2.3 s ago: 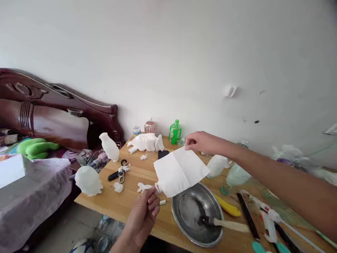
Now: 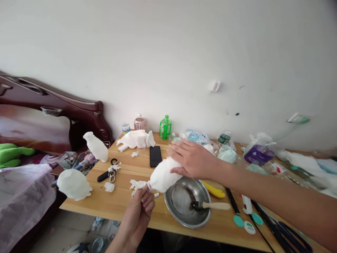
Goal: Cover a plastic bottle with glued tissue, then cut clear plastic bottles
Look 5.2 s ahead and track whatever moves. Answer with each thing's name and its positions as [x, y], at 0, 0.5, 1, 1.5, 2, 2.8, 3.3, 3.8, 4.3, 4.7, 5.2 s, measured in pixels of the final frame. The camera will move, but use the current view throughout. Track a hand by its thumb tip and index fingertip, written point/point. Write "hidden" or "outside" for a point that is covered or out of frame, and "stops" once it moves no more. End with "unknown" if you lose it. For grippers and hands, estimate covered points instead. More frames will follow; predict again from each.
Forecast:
tissue-covered plastic bottle: [166, 174] [161, 162] [169, 171] [174, 164] [168, 161] [183, 173] [183, 173] [187, 168] [184, 162] [181, 166] [180, 166]
white tissue sheet: [167, 173] [161, 162] [168, 173] [175, 165] [168, 162] [183, 173] [184, 172] [188, 167] [184, 162] [181, 166] hidden
wooden-handled paintbrush: [210, 205] [210, 205] [212, 199] [194, 207] [189, 202] [217, 185] [200, 196] [209, 196] [187, 193] [198, 194] [213, 171]
left hand: [149, 184]/[143, 194] [151, 183]/[146, 186] [155, 188]/[154, 189] [161, 181]/[161, 180] [156, 182]/[157, 180] [164, 180]/[164, 179] [164, 181]/[165, 181] [168, 176]/[167, 179] [167, 181]/[169, 184] [165, 185]/[168, 188] [166, 186]/[168, 188]
right hand: [170, 173]/[166, 153] [236, 217]/[236, 208] [213, 200]/[210, 196] [199, 203]/[195, 203] [192, 197]/[190, 201] [229, 195]/[227, 185] [213, 207]/[206, 191] [213, 205]/[207, 190] [200, 203]/[194, 187] [211, 201]/[204, 187] [220, 185]/[216, 174]

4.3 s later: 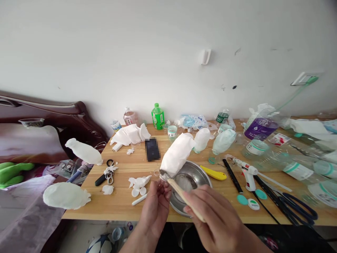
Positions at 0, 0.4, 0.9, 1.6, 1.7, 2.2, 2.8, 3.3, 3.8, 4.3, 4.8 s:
tissue-covered plastic bottle: [176, 155] [174, 160] [174, 159] [172, 162] [173, 163] [173, 165] [161, 157] [159, 160] [159, 165] [168, 174] [166, 176]
wooden-handled paintbrush: [181, 193] [192, 191] [207, 163] [197, 185] [209, 170] [212, 175] [207, 172] [189, 192] [186, 194] [204, 193] [214, 191]
left hand: [161, 178]/[162, 182] [160, 182]/[162, 186] [161, 184]/[162, 186] [158, 184]/[161, 188] [160, 185]/[161, 190] [157, 186]/[157, 193] [151, 180]/[151, 186] [152, 184]/[153, 185] [151, 189]/[152, 195] [155, 197]/[156, 203] [155, 199]/[156, 206]
right hand: [194, 205]/[184, 190] [207, 201]/[196, 188] [216, 180]/[209, 170] [213, 194]/[202, 182] [221, 184]/[213, 171] [228, 189]/[221, 177] [208, 173]/[204, 174] [195, 187]/[193, 193] [192, 193]/[186, 194] [205, 191]/[208, 200] [211, 191]/[211, 195]

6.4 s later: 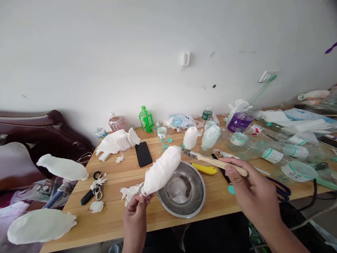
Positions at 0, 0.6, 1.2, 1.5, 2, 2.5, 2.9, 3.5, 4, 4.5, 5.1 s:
tissue-covered plastic bottle: [162, 171] [166, 181] [170, 180] [168, 181] [168, 171] [162, 175] [162, 172] [161, 171] [158, 168] [138, 164] [155, 168]
wooden-handled paintbrush: [215, 162] [191, 190] [184, 208] [186, 206] [162, 200] [163, 214] [167, 200] [161, 214] [174, 196] [193, 179] [214, 185]
left hand: [144, 195]/[145, 201] [149, 207]/[150, 205] [151, 210]/[158, 209] [150, 207]/[155, 206] [148, 203]/[151, 200] [145, 204]/[148, 201] [143, 203]/[145, 201] [143, 198]/[145, 198] [139, 192]/[140, 197] [131, 193]/[132, 198] [140, 199]/[137, 205]
right hand: [225, 169]/[221, 162] [204, 200]/[197, 193] [199, 208]/[192, 204] [202, 215]/[192, 209] [181, 222]/[166, 211] [184, 226]/[169, 221] [183, 216]/[168, 211] [176, 226]/[163, 217] [191, 201]/[183, 195] [207, 194]/[202, 184] [224, 193]/[219, 185]

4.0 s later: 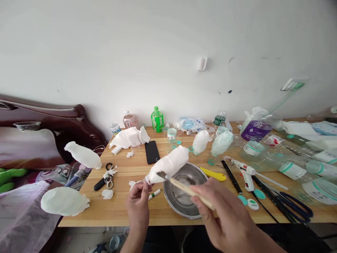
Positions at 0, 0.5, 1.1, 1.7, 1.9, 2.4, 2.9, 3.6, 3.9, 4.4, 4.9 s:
tissue-covered plastic bottle: [168, 164] [149, 158] [165, 164] [141, 153] [140, 151] [147, 167] [166, 179] [152, 173] [155, 174] stops
wooden-handled paintbrush: [185, 188] [204, 176] [224, 188] [219, 191] [212, 187] [202, 172] [200, 169] [183, 184] [180, 171] [178, 168] [185, 176]
left hand: [149, 183]/[149, 188] [141, 184]/[142, 188] [149, 191]/[146, 194] [141, 183]/[139, 187] [142, 180]/[141, 182] [147, 194]/[147, 199] [158, 205]/[160, 215] [150, 204]/[151, 205] [149, 202]/[151, 207] [149, 199]/[150, 206] [146, 197]/[147, 204]
right hand: [201, 196]/[194, 188] [217, 193]/[213, 182] [234, 196]/[229, 188] [231, 198]/[226, 192] [218, 192]/[213, 186] [207, 172]/[202, 175] [204, 166]/[204, 173] [190, 180]/[186, 182] [187, 169]/[181, 171] [184, 165]/[180, 168] [190, 175]/[185, 176]

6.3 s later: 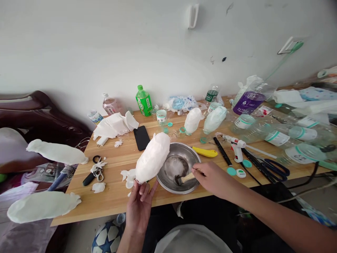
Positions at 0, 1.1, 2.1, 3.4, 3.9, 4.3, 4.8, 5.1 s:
tissue-covered plastic bottle: [153, 158] [155, 152] [160, 161] [149, 153] [146, 145] [146, 142] [168, 151] [155, 150]
wooden-handled paintbrush: [188, 177] [210, 157] [194, 163] [183, 162] [177, 156] [170, 173] [180, 164] [181, 164]
left hand: [138, 181]/[139, 187] [139, 175]/[144, 179] [146, 187]/[152, 182] [130, 170]/[130, 172] [140, 174]/[136, 179] [141, 171]/[139, 178] [144, 171]/[143, 180] [138, 173]/[137, 182]
right hand: [191, 169]/[201, 179] [227, 166]/[221, 157] [226, 174]/[202, 166] [211, 161]/[191, 157] [203, 170]/[183, 160] [192, 186]/[177, 179] [224, 179]/[198, 161] [222, 174]/[196, 163]

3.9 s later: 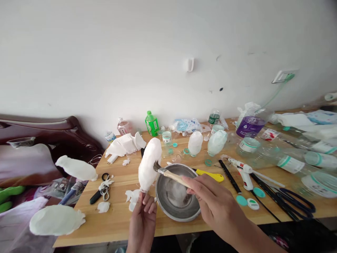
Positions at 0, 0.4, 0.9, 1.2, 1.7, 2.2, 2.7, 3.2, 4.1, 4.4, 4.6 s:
tissue-covered plastic bottle: [150, 164] [150, 161] [169, 172] [158, 170] [154, 165] [149, 170] [152, 169] [160, 185] [150, 184] [152, 186] [154, 186]
wooden-handled paintbrush: [174, 176] [167, 192] [173, 182] [177, 184] [164, 195] [171, 176] [171, 170] [198, 168] [192, 187] [189, 177] [179, 201]
left hand: [143, 194]/[139, 198] [143, 191]/[141, 198] [146, 190]/[145, 199] [141, 192]/[140, 202] [143, 194]/[142, 205] [142, 193]/[142, 205] [138, 192]/[140, 203] [144, 216]/[136, 221] [139, 213]/[141, 221] [141, 216]/[143, 224] [143, 215]/[144, 223]
right hand: [197, 191]/[178, 180] [187, 206]/[174, 198] [209, 198]/[187, 181] [210, 195]/[188, 183] [191, 196]/[174, 191] [192, 182]/[178, 175] [194, 178]/[181, 173] [226, 181]/[208, 169] [195, 175]/[195, 181] [193, 173]/[197, 180] [187, 186]/[193, 198]

